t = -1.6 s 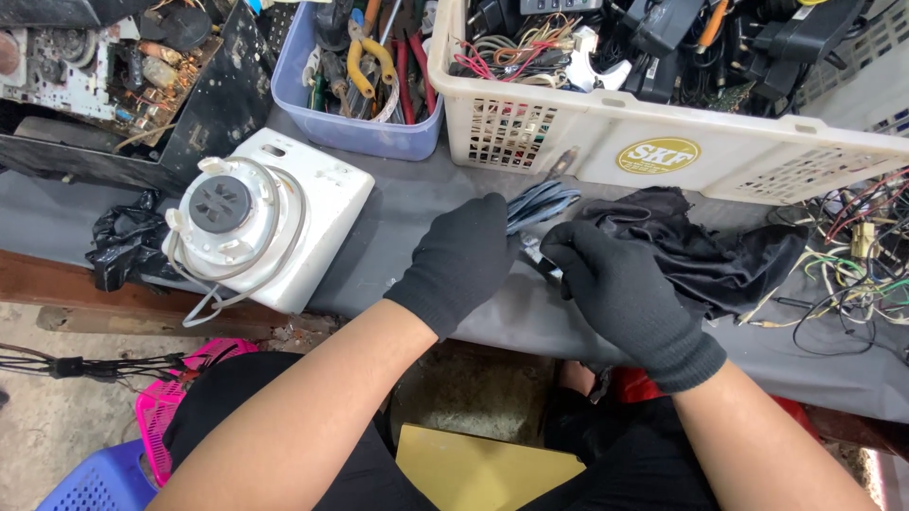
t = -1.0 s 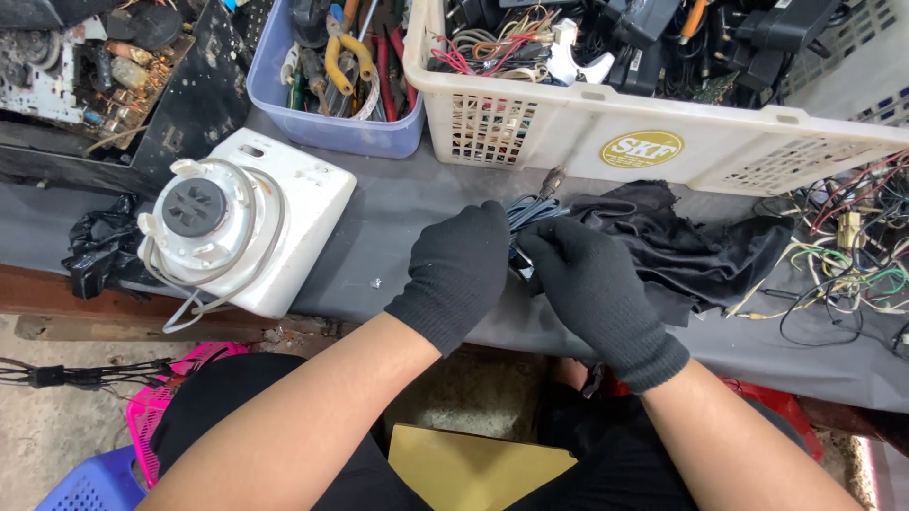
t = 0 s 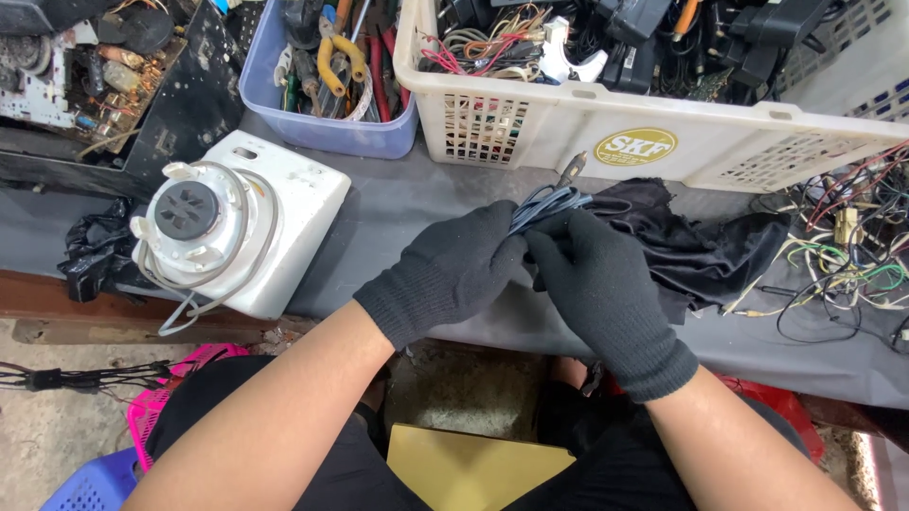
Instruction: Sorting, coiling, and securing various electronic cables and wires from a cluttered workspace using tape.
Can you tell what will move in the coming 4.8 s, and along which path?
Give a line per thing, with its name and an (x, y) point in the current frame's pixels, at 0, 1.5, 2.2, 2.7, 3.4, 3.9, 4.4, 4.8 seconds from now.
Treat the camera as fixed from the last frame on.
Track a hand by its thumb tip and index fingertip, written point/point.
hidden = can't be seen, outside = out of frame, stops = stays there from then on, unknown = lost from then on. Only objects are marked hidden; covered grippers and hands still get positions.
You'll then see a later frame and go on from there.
coiled blue-gray audio cable: (531, 213) (526, 207) (519, 208) (514, 249) (510, 252) (506, 255) (509, 253) (513, 252)
thin roll of clear tape: hidden (528, 261) (527, 277) (524, 306) (515, 305) stops
left hand: (522, 240)/(512, 238) (530, 226)/(519, 217) (512, 226)/(509, 234) (531, 268)/(525, 277) (528, 275)/(517, 233) (530, 279)/(514, 241) (532, 271)/(523, 241) (536, 273)/(516, 237)
right hand: (535, 231)/(538, 240) (534, 235)/(545, 213) (567, 239)/(571, 167) (531, 270)/(508, 225) (525, 272)/(517, 237) (519, 278)/(519, 244) (524, 272)/(530, 248) (523, 271)/(532, 246)

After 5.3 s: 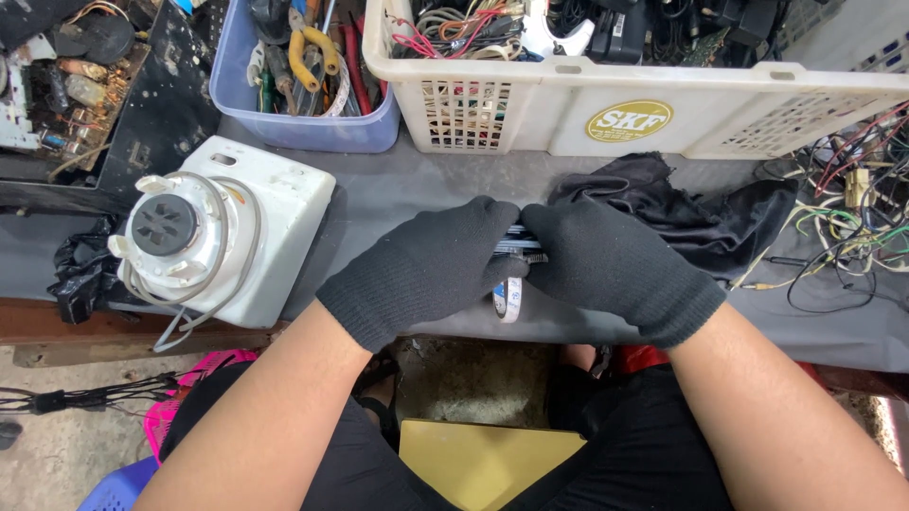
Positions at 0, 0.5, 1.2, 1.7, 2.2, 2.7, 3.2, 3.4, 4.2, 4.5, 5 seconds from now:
coiled blue-gray audio cable: (520, 241) (519, 239) (514, 237) (503, 226) (489, 224) (478, 226) (481, 239) (477, 238) (460, 254) (455, 259) (465, 241)
thin roll of clear tape: (507, 294) (504, 292) (497, 294) (494, 287) (481, 279) (470, 274) (477, 287) (476, 292) (469, 221) (459, 203) (462, 176)
left hand: (523, 255)/(518, 216) (517, 250)/(516, 214) (516, 252)/(509, 215) (514, 246)/(510, 186) (441, 171)/(485, 255) (445, 192)/(457, 218) (451, 210)/(472, 232) (454, 210)/(476, 232) (464, 193)/(477, 210) (461, 178)/(463, 207) (462, 164)/(473, 183)
right hand: (521, 262)/(527, 238) (513, 264)/(519, 239) (503, 265)/(513, 246) (505, 256)/(513, 241) (495, 253)/(498, 232) (480, 254)/(492, 231) (487, 275)/(499, 246) (480, 276)/(496, 247) (454, 281)/(480, 263) (437, 282)/(466, 254) (459, 260)/(496, 261)

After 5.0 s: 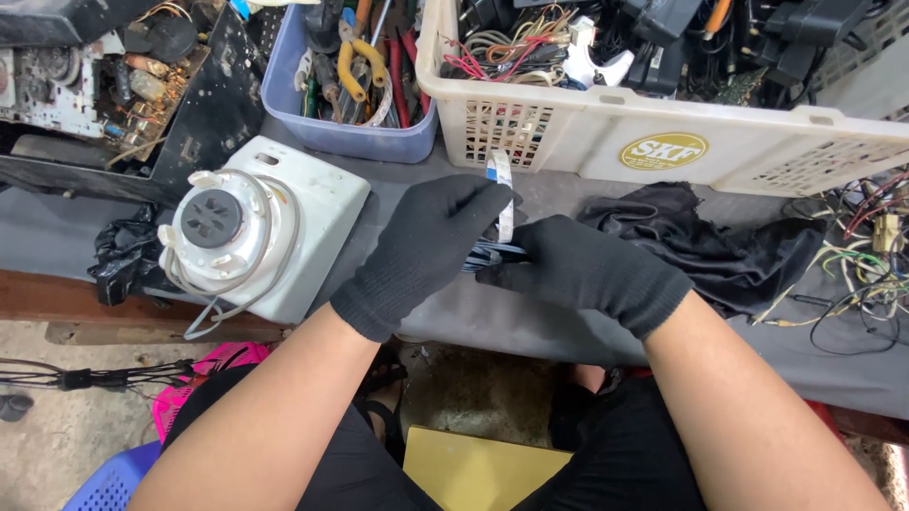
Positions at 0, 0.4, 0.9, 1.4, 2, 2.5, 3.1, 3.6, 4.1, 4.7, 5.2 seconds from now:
coiled blue-gray audio cable: (494, 254) (518, 246) (517, 246) (516, 239) (518, 234) (529, 222) (536, 212) (541, 199) (550, 181) (550, 173) (517, 209)
thin roll of clear tape: (500, 192) (508, 182) (508, 190) (504, 185) (505, 177) (520, 168) (525, 172) (536, 180) (536, 194) (528, 226) (494, 274)
left hand: (502, 181)/(509, 199) (526, 211)/(523, 201) (516, 239)/(521, 200) (511, 232)/(516, 201) (508, 223)/(514, 191) (521, 208)/(520, 195) (528, 196)/(533, 192) (535, 219)/(533, 215) (524, 237)/(517, 229) (467, 197)/(500, 240) (472, 232)/(521, 157)
right hand: (488, 273)/(524, 276) (498, 260)/(530, 267) (489, 260)/(531, 260) (496, 251)/(505, 238) (500, 238)/(510, 239) (511, 226)/(519, 223) (529, 208)/(536, 229) (540, 201)/(536, 218) (553, 184)/(555, 211) (561, 177)/(558, 193) (525, 216)/(511, 216)

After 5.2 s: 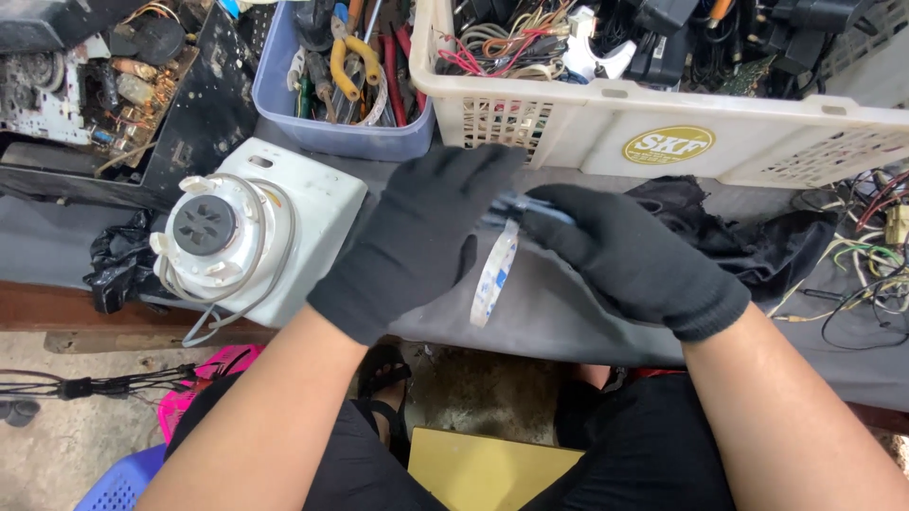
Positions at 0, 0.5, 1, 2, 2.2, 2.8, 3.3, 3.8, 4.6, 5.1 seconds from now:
coiled blue-gray audio cable: (517, 209) (510, 247) (489, 261) (490, 237) (503, 218) (521, 209) (514, 209) (522, 210) (530, 228) (526, 224)
thin roll of clear tape: (494, 277) (487, 305) (474, 315) (480, 294) (491, 275) (487, 277) (481, 283) (483, 280) (505, 294) (500, 291)
left hand: (471, 233)/(519, 155) (481, 250)/(492, 224) (471, 257)/(471, 242) (495, 258)/(485, 190) (507, 261)/(498, 197) (569, 231)/(557, 223) (560, 235)/(542, 229) (564, 232)/(547, 224) (554, 269)/(578, 211) (575, 262)/(589, 203)
right hand: (524, 216)/(511, 216) (506, 278)/(496, 224) (503, 288)/(499, 248) (517, 272)/(519, 239) (527, 253)/(535, 224) (555, 238)/(560, 212) (546, 241)/(550, 216) (541, 247)/(552, 222) (541, 257)/(517, 205) (516, 257)/(532, 242)

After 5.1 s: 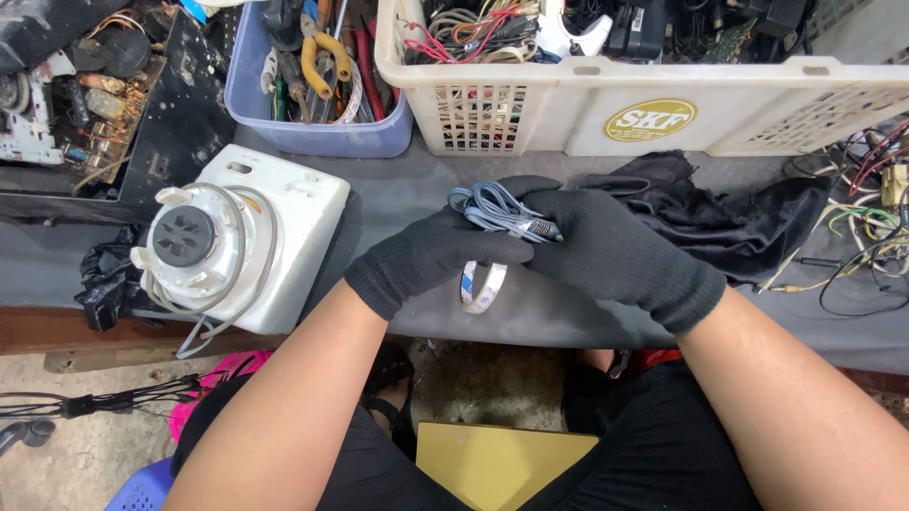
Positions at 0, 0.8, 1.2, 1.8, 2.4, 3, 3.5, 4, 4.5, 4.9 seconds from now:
coiled blue-gray audio cable: (507, 213) (510, 198) (509, 237) (532, 238) (487, 147) (495, 164) (525, 181) (531, 200) (524, 209) (552, 187)
thin roll of clear tape: (483, 282) (483, 265) (490, 290) (514, 294) (479, 230) hidden hidden hidden (526, 233) (557, 214)
left hand: (554, 248)/(569, 187) (524, 236)/(526, 144) (519, 258)/(529, 212) (537, 265)/(511, 240) (487, 171)/(483, 160) (510, 191)/(506, 182) (522, 203)/(514, 223) (519, 206)/(530, 236) (510, 202)/(526, 240) (540, 177)/(537, 190)
right hand: (500, 247)/(517, 230) (513, 251)/(519, 246) (505, 269)/(508, 250) (511, 242)/(512, 247) (479, 224)/(473, 203) (492, 198)/(496, 233) (518, 222)/(524, 231) (521, 219)/(517, 223) (507, 240)/(516, 225) (541, 225)/(546, 216)

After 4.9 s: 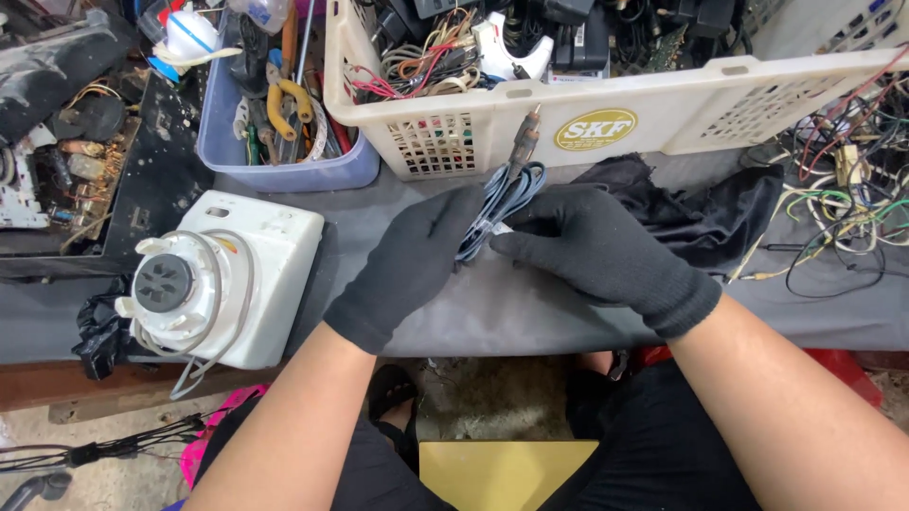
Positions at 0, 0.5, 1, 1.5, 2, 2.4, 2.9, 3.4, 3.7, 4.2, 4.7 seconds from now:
coiled blue-gray audio cable: (500, 203) (591, 143) outside (685, 23) (679, 33) (674, 35) (671, 45) (673, 45) (682, 39) (672, 41) (687, 33)
thin roll of clear tape: (503, 229) (586, 202) (692, 111) (680, 115) (660, 134) (639, 151) (633, 161) (632, 160) (636, 159) (633, 158) (641, 153)
black cloth: (689, 216) (689, 216) (689, 216) (689, 216) (689, 216) (689, 216) (631, 234) (737, 156) (767, 149) stops
pale yellow utility knife: hidden hidden hidden hidden hidden hidden hidden (624, 244) (584, 251) (703, 216) (876, 19)
left hand: (484, 195)/(490, 206) (589, 172)/(574, 112) (703, 25)/outside (677, 40)/outside (683, 44)/(656, 28) (682, 56)/(656, 36) (667, 77)/(649, 49) (669, 63)/(641, 38) (687, 38)/(652, 31) (664, 55)/(652, 43) (680, 33)/(655, 41)
right hand: (487, 241)/(495, 231) (577, 201)/(580, 205) (669, 144)/(659, 104) (677, 124)/(643, 123) (644, 161)/(644, 145) (736, 135)/(729, 105) (666, 207)/(661, 195) (638, 216)/(648, 167) (579, 259)/(588, 238) (678, 225)/(670, 212) (849, 56)/(853, 45)

